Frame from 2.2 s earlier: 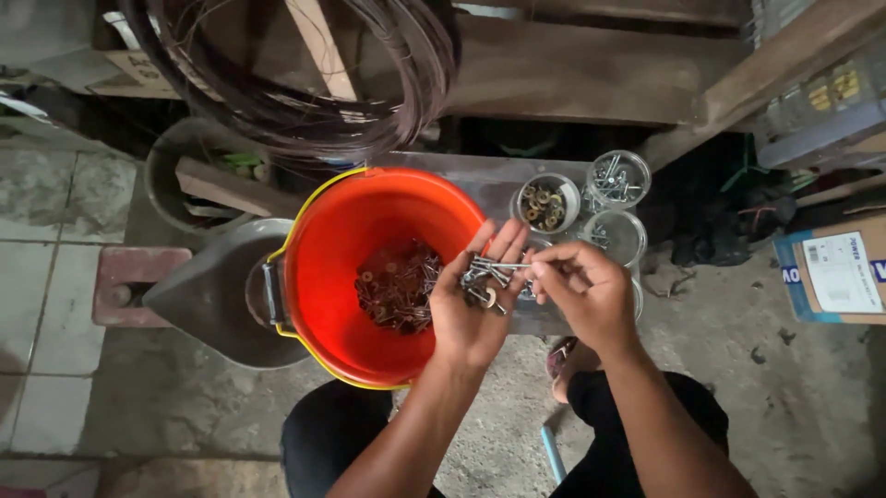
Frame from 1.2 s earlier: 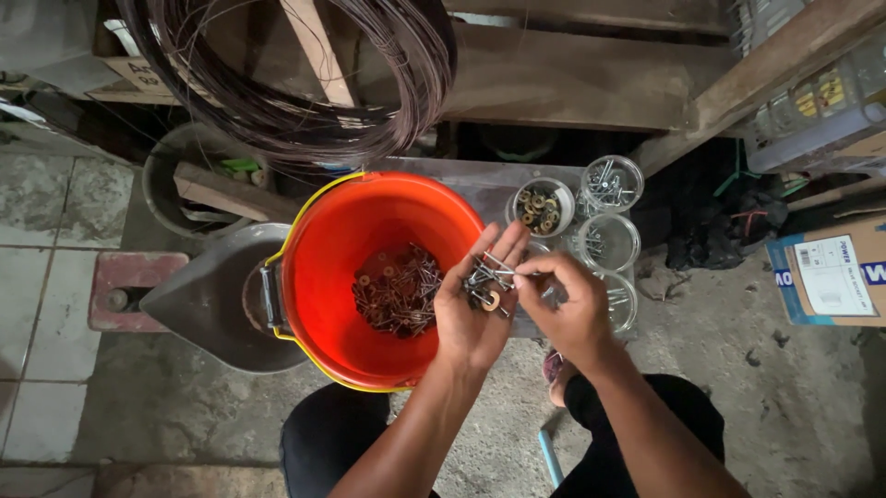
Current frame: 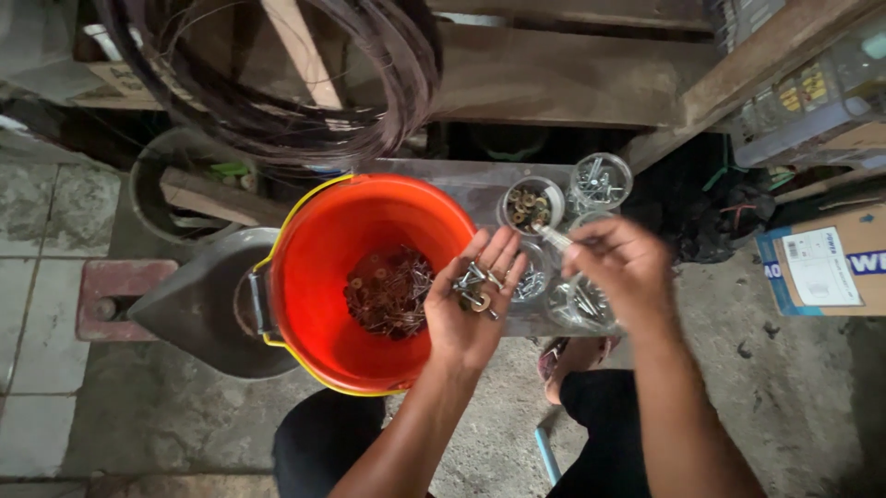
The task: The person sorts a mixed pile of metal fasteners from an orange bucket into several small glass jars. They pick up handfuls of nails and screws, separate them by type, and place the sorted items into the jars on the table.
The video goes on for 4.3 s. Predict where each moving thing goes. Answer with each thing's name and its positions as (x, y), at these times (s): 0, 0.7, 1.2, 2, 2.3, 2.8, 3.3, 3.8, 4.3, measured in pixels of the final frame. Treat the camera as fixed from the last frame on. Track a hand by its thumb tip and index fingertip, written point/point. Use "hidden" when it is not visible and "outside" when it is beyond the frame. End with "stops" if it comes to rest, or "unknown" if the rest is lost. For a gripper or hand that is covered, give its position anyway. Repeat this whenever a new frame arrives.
thin dark nail: (490, 313) (498, 314) (492, 306) (611, 234) hidden hidden hidden hidden hidden
brass washer: (480, 302) (489, 303) (483, 301) (478, 295) (490, 294) (495, 298) (512, 286) (529, 274) (545, 262)
left hand: (459, 261)/(484, 231) (467, 261)/(493, 231) (451, 270)/(482, 233) (450, 272)/(484, 230) (459, 271)/(496, 230) (466, 275)/(505, 236) (471, 276)/(508, 239) (477, 276)/(513, 240) (469, 272)/(505, 237)
right hand: (566, 251)/(572, 233) (565, 252)/(564, 245) (494, 306)/(491, 297) (621, 235)/(623, 224) (568, 240)/(572, 231) (492, 305)/(492, 296) (490, 300)/(491, 298) (496, 294)/(496, 292) (551, 261)/(532, 237)

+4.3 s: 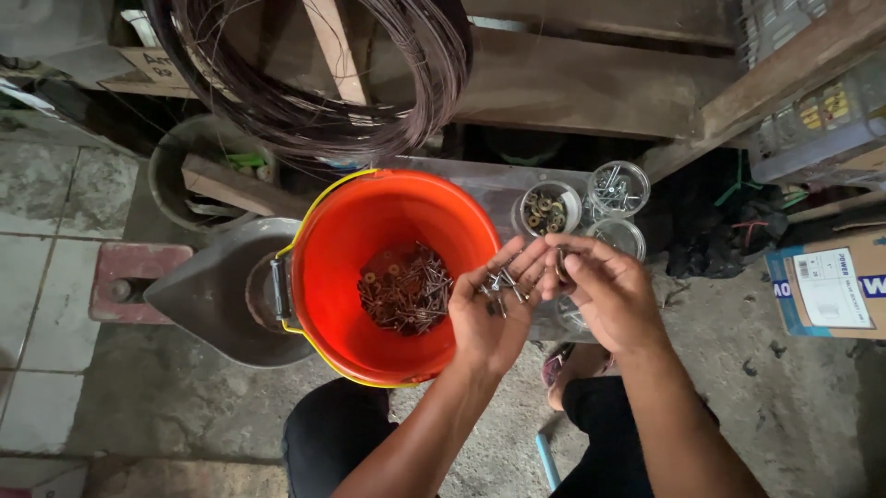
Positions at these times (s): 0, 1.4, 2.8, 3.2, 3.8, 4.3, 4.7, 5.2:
small handful of mixed fasteners: (501, 288) (499, 281) (510, 289) (538, 298) hidden hidden hidden hidden
left hand: (483, 270)/(520, 237) (485, 269)/(523, 235) (501, 271)/(527, 238) (524, 275)/(562, 259) (533, 243)/(542, 270) (541, 265)/(540, 260) (564, 270)/(577, 256) (358, 230)/(373, 211)
right hand: (567, 263)/(548, 239) (509, 324)/(498, 302) (572, 200)/(564, 190) (636, 221)/(625, 211) (630, 262)/(622, 259) (613, 290)/(595, 289) (629, 273)/(614, 265) (657, 221)/(641, 212)

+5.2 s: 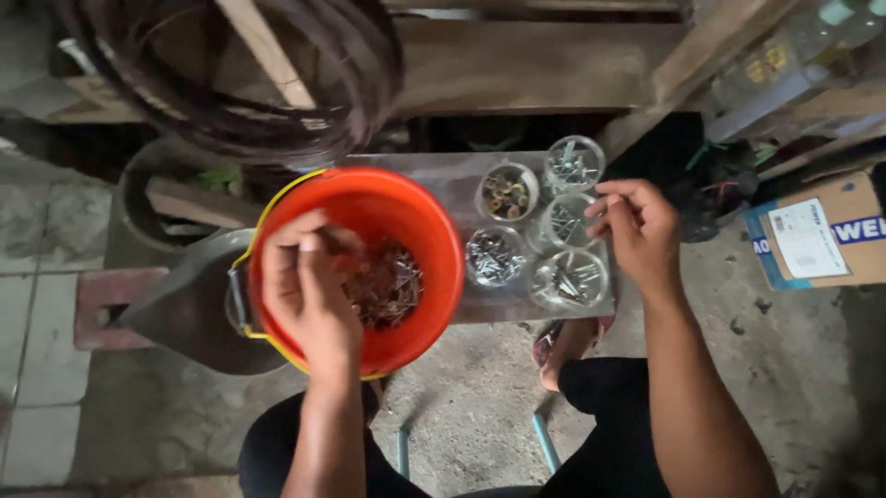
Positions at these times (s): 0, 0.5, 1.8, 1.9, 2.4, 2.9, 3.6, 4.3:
orange bucket with yellow handle: (359, 273) (359, 273) (410, 289) (411, 300) (422, 331) (424, 336) (421, 330) (415, 315)
left hand: (306, 237)/(319, 217) (146, 289)/(144, 265) (323, 296)/(302, 271) (323, 304)/(303, 281) (337, 335)/(319, 321) (344, 336)/(331, 320) (346, 328)/(331, 313) (333, 321)/(320, 302)
right hand: (615, 196)/(598, 190) (406, 290)/(391, 272) (432, 296)/(410, 242) (401, 245)/(419, 240) (402, 295)/(418, 258) (381, 306)/(405, 268) (376, 296)/(381, 305) (356, 317)/(380, 281)

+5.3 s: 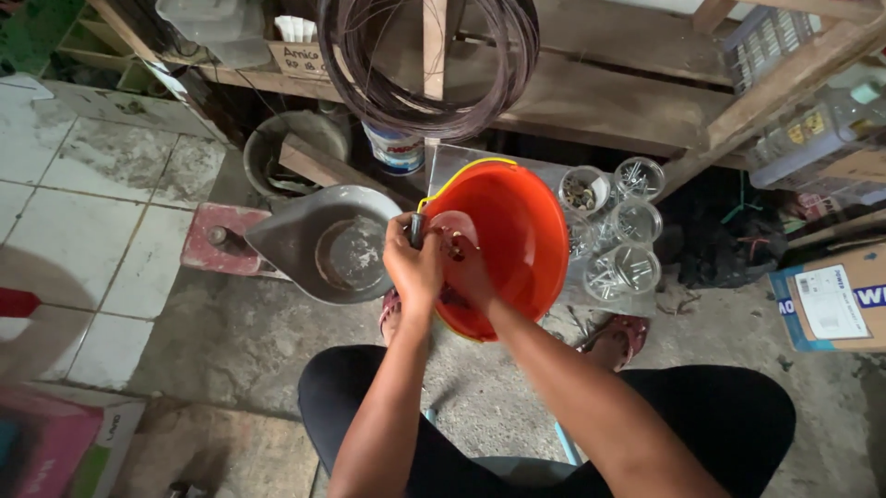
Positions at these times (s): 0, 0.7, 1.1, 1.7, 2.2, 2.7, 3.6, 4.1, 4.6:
orange bucket with yellow handle: (491, 250) (477, 232) (474, 227) (485, 224) stops
large handful of silver nails: (455, 246) (480, 235) (487, 228) (502, 220) (514, 233) (509, 232) (498, 216) (500, 215) (494, 232)
left hand: (425, 240)/(418, 219) (403, 234)/(395, 223) (406, 219)/(387, 209) (462, 215)/(459, 207) (512, 239)/(508, 232) (431, 212)/(433, 205) (464, 203)/(480, 192) (475, 202)/(489, 192) (474, 217)/(488, 204)
right hand: (432, 251)/(438, 242) (481, 208)/(468, 216) (489, 196)/(476, 208) (503, 187)/(490, 200) (510, 195)/(500, 209) (514, 195)/(491, 207) (500, 179)/(496, 178) (512, 178)/(507, 168) (526, 163)/(516, 167)

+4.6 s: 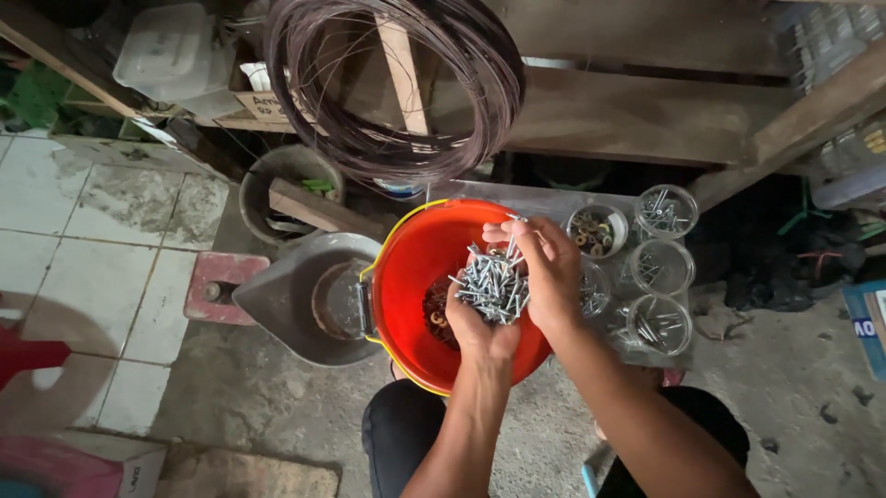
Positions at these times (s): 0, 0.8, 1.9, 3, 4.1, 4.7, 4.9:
large handful of silver nails: (490, 284) (481, 286) (463, 293) (463, 291) (492, 298) (482, 294) (478, 295)
long silver nail: (512, 238) (510, 239) (662, 267) hidden hidden hidden hidden
left hand: (466, 268)/(482, 252) (457, 266)/(472, 252) (456, 277)/(470, 260) (442, 279)/(450, 257) (467, 275)/(482, 259) (457, 276)/(471, 256) (455, 272)/(473, 255)
right hand: (512, 220)/(502, 223) (517, 220)/(504, 222) (682, 268)/(667, 258) (520, 282)/(513, 274) (527, 289)/(519, 263) (555, 271)/(539, 266) (520, 307)/(502, 297)

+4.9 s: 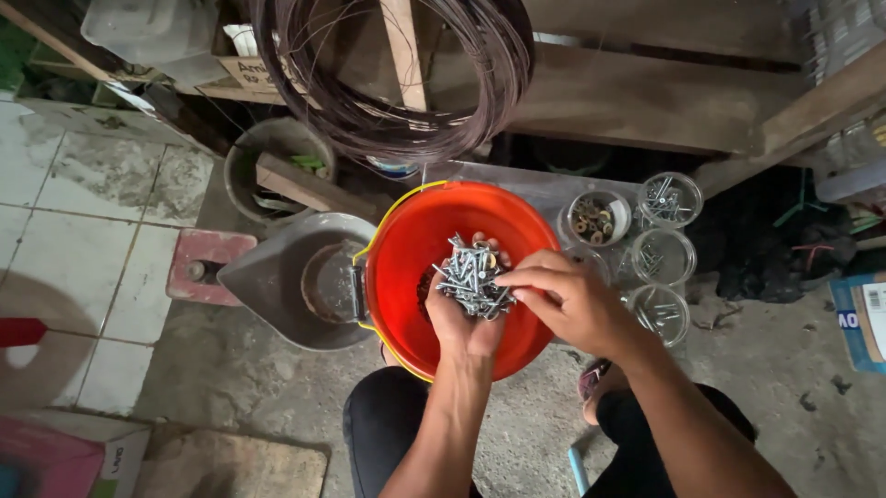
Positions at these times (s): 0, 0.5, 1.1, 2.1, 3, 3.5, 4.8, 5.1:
large handful of silver nails: (473, 279) (472, 278) (473, 279) (487, 266) (484, 277) (492, 277) (486, 279) (484, 279)
long silver nail: (496, 284) (509, 280) (664, 252) hidden hidden hidden hidden hidden
left hand: (450, 255)/(470, 238) (448, 258)/(463, 239) (451, 263)/(463, 237) (466, 257)/(483, 246) (470, 260)/(489, 247) (469, 263)/(486, 245) (466, 262)/(483, 244) (461, 260)/(478, 242)
right hand: (518, 293)/(499, 282) (520, 276)/(507, 267) (682, 252)/(668, 251) (493, 310)/(465, 307) (491, 282)/(485, 279) (530, 258)/(526, 250) (506, 301)/(502, 287) (522, 292)/(527, 279)

